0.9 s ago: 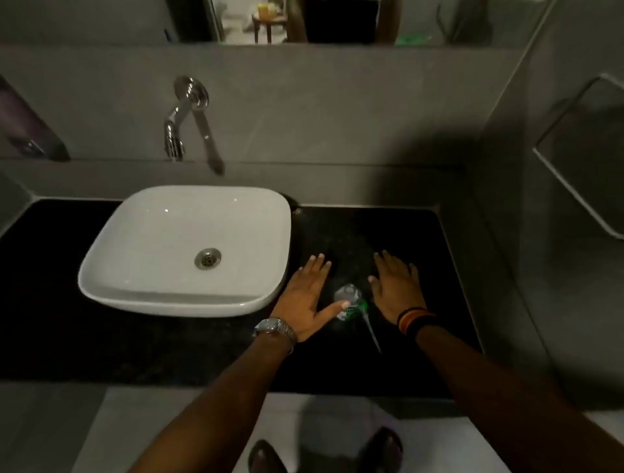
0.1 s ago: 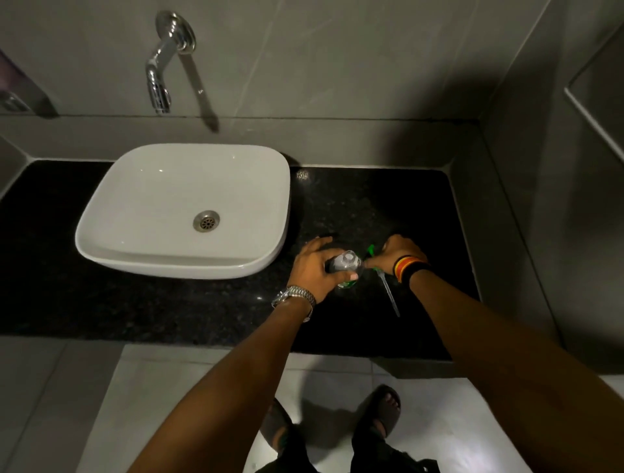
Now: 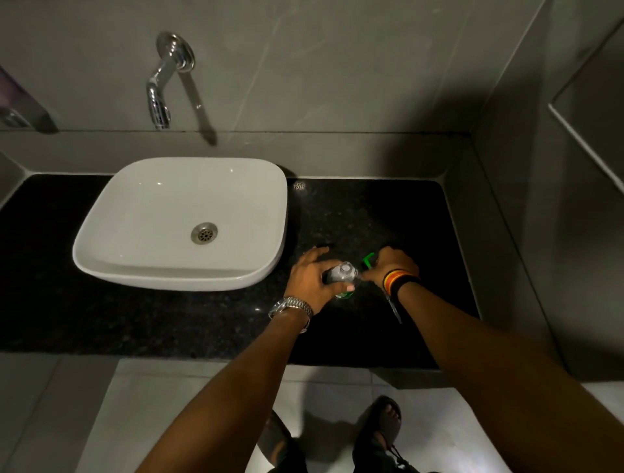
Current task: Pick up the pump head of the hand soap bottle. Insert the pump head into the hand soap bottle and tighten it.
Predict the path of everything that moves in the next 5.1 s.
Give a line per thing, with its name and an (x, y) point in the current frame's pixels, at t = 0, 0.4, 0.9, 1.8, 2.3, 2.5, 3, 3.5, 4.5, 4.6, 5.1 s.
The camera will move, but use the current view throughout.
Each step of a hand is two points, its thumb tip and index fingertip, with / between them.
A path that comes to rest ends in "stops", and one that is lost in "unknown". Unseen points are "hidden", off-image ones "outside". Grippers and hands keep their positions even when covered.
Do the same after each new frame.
green soap pump head with tube: (372, 265) (371, 254) (379, 213) (351, 260) (350, 262) (348, 264) (349, 257) stops
right hand: (361, 278)/(378, 264) (363, 261)/(377, 258) (376, 215)/(381, 208) (346, 271)/(352, 262) (340, 278)/(349, 253) (341, 273)/(358, 263) (342, 271)/(352, 254) (348, 272)/(353, 257) (335, 274)/(352, 257) (342, 272)/(348, 255) (342, 269)/(350, 262)

